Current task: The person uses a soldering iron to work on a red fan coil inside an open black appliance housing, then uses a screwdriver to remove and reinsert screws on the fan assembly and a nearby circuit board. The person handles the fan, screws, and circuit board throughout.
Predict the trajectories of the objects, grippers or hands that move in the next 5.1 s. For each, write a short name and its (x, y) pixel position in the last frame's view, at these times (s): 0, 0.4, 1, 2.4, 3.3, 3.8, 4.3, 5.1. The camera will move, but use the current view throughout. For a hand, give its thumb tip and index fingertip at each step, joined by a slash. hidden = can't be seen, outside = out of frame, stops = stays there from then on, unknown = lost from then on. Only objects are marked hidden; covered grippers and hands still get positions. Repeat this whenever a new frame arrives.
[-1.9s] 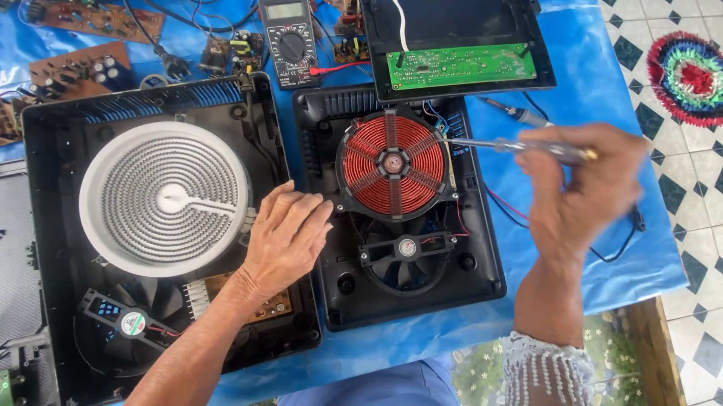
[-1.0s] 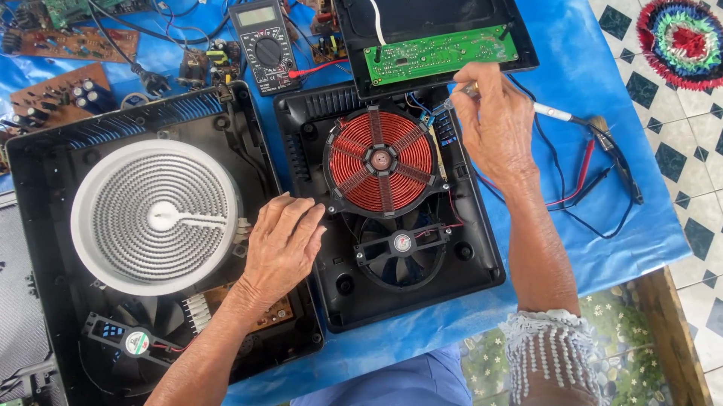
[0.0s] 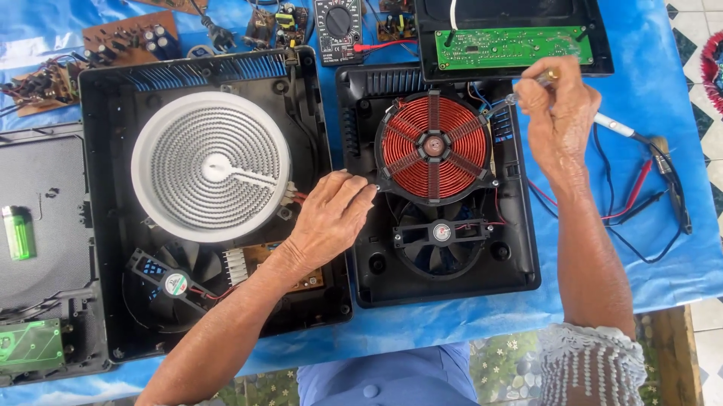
clear-handled tester screwdriver with brass cap: (516, 97) (521, 97) (548, 90) (565, 120) (645, 196) (501, 216) (422, 196) (415, 190)
left hand: (367, 195)/(371, 187) (366, 195)/(372, 187) (368, 193)/(372, 188) (368, 194)/(369, 199) (384, 264)/(387, 257) (360, 229)/(364, 205) (361, 196)/(372, 186) (372, 189)/(379, 187)
right hand: (524, 78)/(529, 77) (538, 76)/(537, 76) (568, 80)/(570, 73) (608, 120)/(589, 117) (694, 211)/(683, 204) (530, 206)/(529, 201) (429, 194)/(433, 187) (425, 188)/(428, 181)

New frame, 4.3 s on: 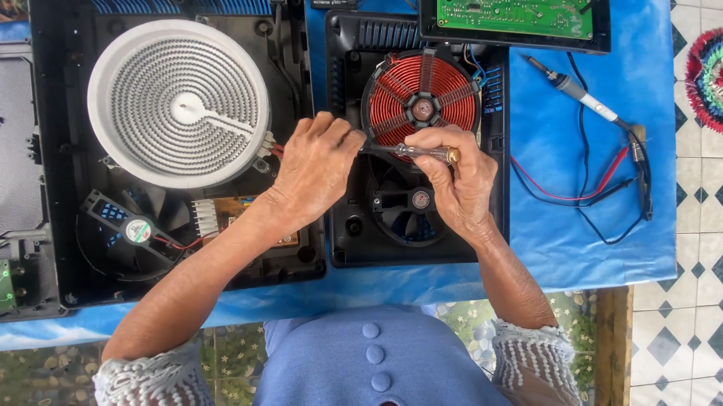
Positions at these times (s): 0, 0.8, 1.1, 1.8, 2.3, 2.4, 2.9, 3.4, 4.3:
clear-handled tester screwdriver with brass cap: (411, 151) (404, 147) (405, 148) (381, 123) (377, 118) (377, 117) (372, 111) (381, 113) (392, 113)
left hand: (346, 150)/(359, 141) (358, 143)/(366, 142) (362, 142)/(367, 144) (362, 146)/(362, 147) (371, 130)/(358, 136) (371, 130)/(372, 126) (375, 130)/(365, 139) (376, 134)/(370, 141) (372, 124)/(372, 141)
right hand: (418, 149)/(423, 143) (415, 144)/(419, 137) (415, 143)/(421, 137) (368, 130)/(370, 115) (351, 129)/(362, 129) (361, 122)/(355, 133) (362, 110)/(360, 118) (369, 113)/(371, 100) (385, 99)/(389, 99)

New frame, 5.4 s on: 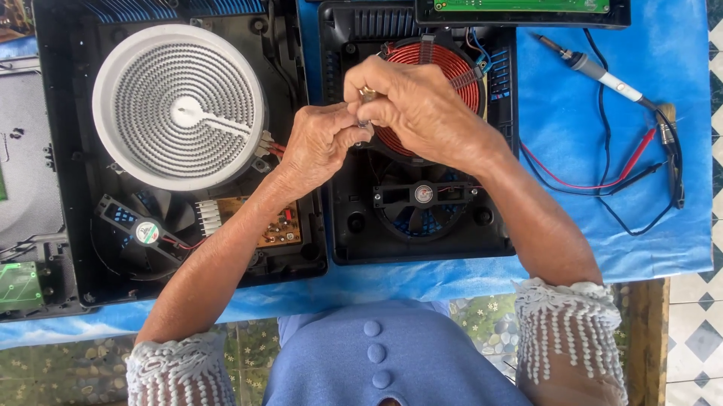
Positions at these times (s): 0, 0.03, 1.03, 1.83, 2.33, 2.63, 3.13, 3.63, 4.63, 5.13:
clear-handled tester screwdriver with brass cap: (365, 106) (363, 106) (361, 130) hidden hidden hidden hidden hidden hidden hidden
left hand: (372, 129)/(375, 127) (372, 129)/(376, 126) (365, 138)/(357, 146) (356, 132)/(348, 148) (350, 126)/(341, 146) (354, 112)/(349, 134) (346, 138)/(341, 156) (348, 127)/(340, 148) (370, 107)/(356, 122) (356, 133)/(343, 148)
right hand: (353, 111)/(356, 108) (351, 110)/(354, 106) (353, 133)/(345, 118) (345, 94)/(339, 125) (329, 106)/(364, 137) (303, 112)/(325, 152) (335, 77)/(317, 122) (324, 83)/(346, 129) (300, 82)/(324, 123) (328, 96)/(340, 137)

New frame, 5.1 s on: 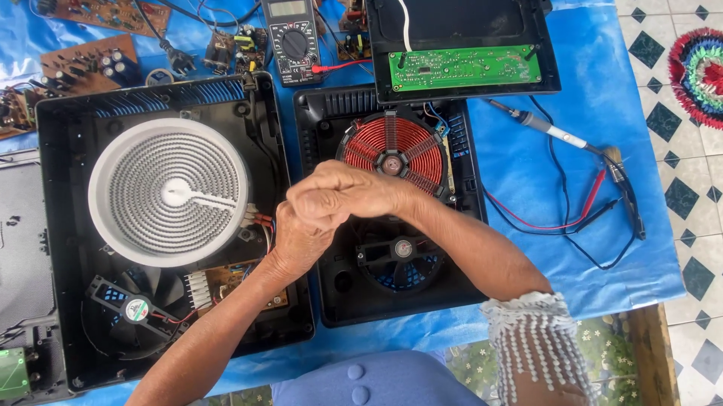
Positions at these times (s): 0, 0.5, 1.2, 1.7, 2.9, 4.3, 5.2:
left hand: (335, 203)/(323, 218) (338, 205)/(330, 218) (343, 203)/(331, 216) (347, 203)/(341, 209) (350, 205)/(335, 211) (354, 212)/(334, 214) (341, 212)/(342, 198)
right hand: (302, 192)/(315, 222) (331, 177)/(314, 203) (339, 174)/(332, 209) (315, 160)/(331, 202) (313, 170)/(327, 206) (333, 201)/(339, 185) (327, 207)/(331, 200)

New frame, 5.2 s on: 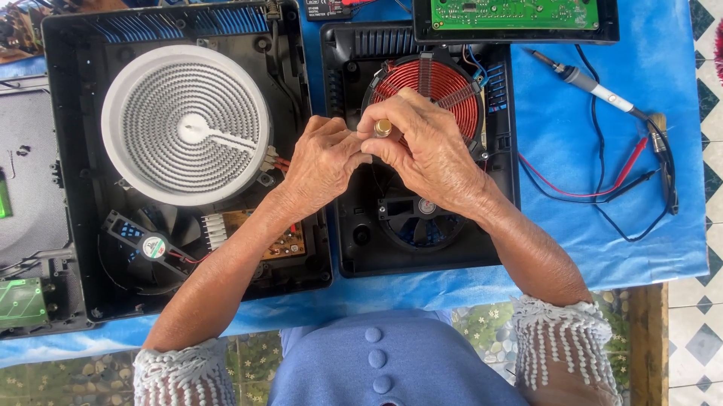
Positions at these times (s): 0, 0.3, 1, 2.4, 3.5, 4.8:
left hand: (371, 153)/(370, 140) (370, 152)/(369, 142) (369, 150)/(362, 153) stops
right hand: (361, 140)/(366, 132) (360, 143)/(365, 133) (355, 146)/(366, 136) (362, 143)/(377, 115) (371, 132)/(375, 110) (348, 136)/(382, 131)

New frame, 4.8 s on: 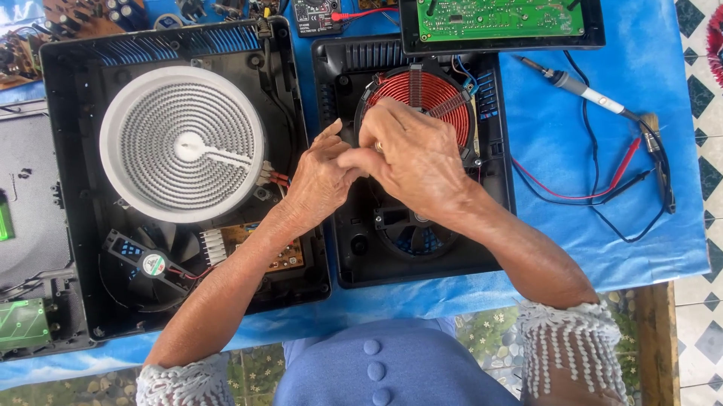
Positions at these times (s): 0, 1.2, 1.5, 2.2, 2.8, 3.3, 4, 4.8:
clear-handled tester screwdriver with brass cap: (376, 149) (371, 144) (367, 158) (363, 158) (375, 155) (371, 168) stops
right hand: (339, 150)/(372, 145) (353, 141)/(392, 141) (365, 162)/(351, 141) (364, 170)/(349, 145) (368, 166)/(386, 137) (372, 178)/(356, 164) (372, 182)/(359, 169) (369, 178)/(356, 171)

